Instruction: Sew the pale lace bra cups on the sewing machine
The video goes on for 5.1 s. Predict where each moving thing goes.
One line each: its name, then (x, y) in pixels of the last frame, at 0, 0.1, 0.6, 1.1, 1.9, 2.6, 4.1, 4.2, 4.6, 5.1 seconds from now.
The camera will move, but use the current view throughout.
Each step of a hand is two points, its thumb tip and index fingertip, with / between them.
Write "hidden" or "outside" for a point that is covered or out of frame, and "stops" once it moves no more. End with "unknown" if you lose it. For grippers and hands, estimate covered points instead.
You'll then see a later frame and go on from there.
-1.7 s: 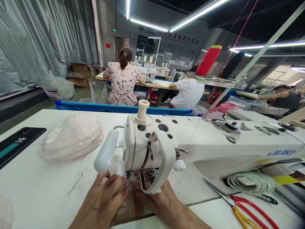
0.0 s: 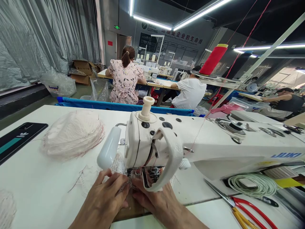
pale lace bra cup: (120, 165) (119, 165) (119, 165) (119, 164) outside outside (137, 189) (136, 188) (137, 188) (131, 187)
left hand: (130, 190)/(131, 188) (131, 191)/(130, 189) (133, 196)/(132, 188) (131, 195)/(134, 184) outside (122, 222)/(134, 219) unknown
right hand: (137, 187)/(136, 181) (139, 185)/(138, 179) (134, 197)/(131, 184) (132, 196)/(133, 183) outside/(143, 207) (137, 208)/(143, 209) (140, 211)/(144, 214) (141, 212)/(144, 216) (137, 216)/(145, 218) (130, 226)/(133, 182)

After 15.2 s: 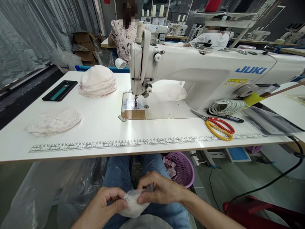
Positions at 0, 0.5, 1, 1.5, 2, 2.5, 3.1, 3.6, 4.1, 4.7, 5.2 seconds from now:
pale lace bra cup: (134, 203) (131, 202) (132, 199) (134, 207) (134, 203) (133, 203) (134, 206) (138, 210) stops
left hand: (130, 200)/(128, 208) (130, 201)/(130, 207) (128, 194)/(131, 202) (130, 198)/(133, 210) (134, 205)/(132, 212) (135, 203)/(131, 212) (131, 201)/(131, 207) (133, 206)/(131, 208) (132, 207)/(131, 211) (131, 208)/(127, 216) (128, 212)/(124, 221)
right hand: (138, 207)/(139, 203) (139, 209)/(138, 202) (136, 208)/(141, 203) (142, 215)/(144, 208) (138, 215)/(142, 207) (138, 216)/(142, 206) (146, 214)/(147, 208) (155, 222)/(149, 213) (146, 225)/(145, 214) (150, 219)/(148, 206) (151, 222)/(149, 209)

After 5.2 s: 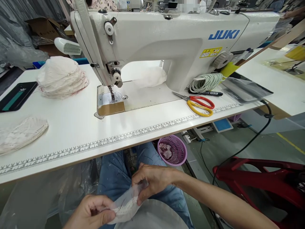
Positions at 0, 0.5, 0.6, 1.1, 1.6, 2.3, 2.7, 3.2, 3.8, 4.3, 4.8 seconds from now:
pale lace bra cup: (125, 205) (125, 206) (124, 207) (124, 207) (123, 201) (126, 196) (124, 196) (125, 198) (124, 199) (125, 200) (127, 203)
left hand: (116, 209)/(116, 216) (117, 210)/(117, 217) (118, 208)/(119, 214) (126, 202)/(123, 213) (122, 205)/(121, 203) (122, 195)/(125, 197) (120, 198)/(124, 198) (122, 195)/(124, 199) (123, 197)/(125, 203) (127, 197)/(127, 204) (130, 198)/(130, 205)
right hand: (139, 212)/(139, 199) (140, 212)/(136, 201) (138, 212)/(134, 202) (132, 215)/(134, 204) (131, 210)/(132, 200) (127, 203)/(136, 195) (127, 204)/(137, 196) (131, 208)/(135, 200) (127, 206)/(129, 200) (125, 209)/(132, 199) (128, 206)/(134, 199)

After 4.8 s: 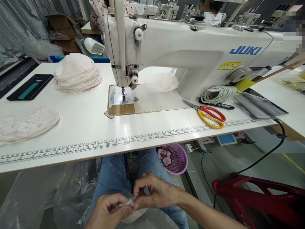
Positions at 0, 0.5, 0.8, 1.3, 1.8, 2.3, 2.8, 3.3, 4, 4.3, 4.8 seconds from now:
pale lace bra cup: (131, 209) (132, 210) (136, 208) (145, 206) (148, 201) (147, 202) (148, 200) (143, 195) (135, 210) stops
red and yellow scissors: (205, 113) (205, 113) (205, 113) (205, 113) (205, 113) (205, 113) (205, 113) (206, 114) (169, 195) stops
left hand: (134, 204)/(132, 211) (139, 203)/(135, 212) (141, 199)/(138, 208) (148, 193)/(142, 206) (154, 194)/(149, 203) (153, 200)/(149, 208) (148, 201)/(143, 206) (144, 191)/(141, 197) (136, 209)/(136, 214) (134, 210)/(135, 216) (135, 207)/(135, 215)
right hand: (133, 213)/(137, 205) (135, 209)/(138, 205) (139, 207)/(142, 200) (148, 196)/(152, 196) (153, 206)/(155, 201) (153, 221)/(156, 204) (153, 211)/(161, 204) (206, 113)/(204, 110) (179, 205)/(164, 190) stops

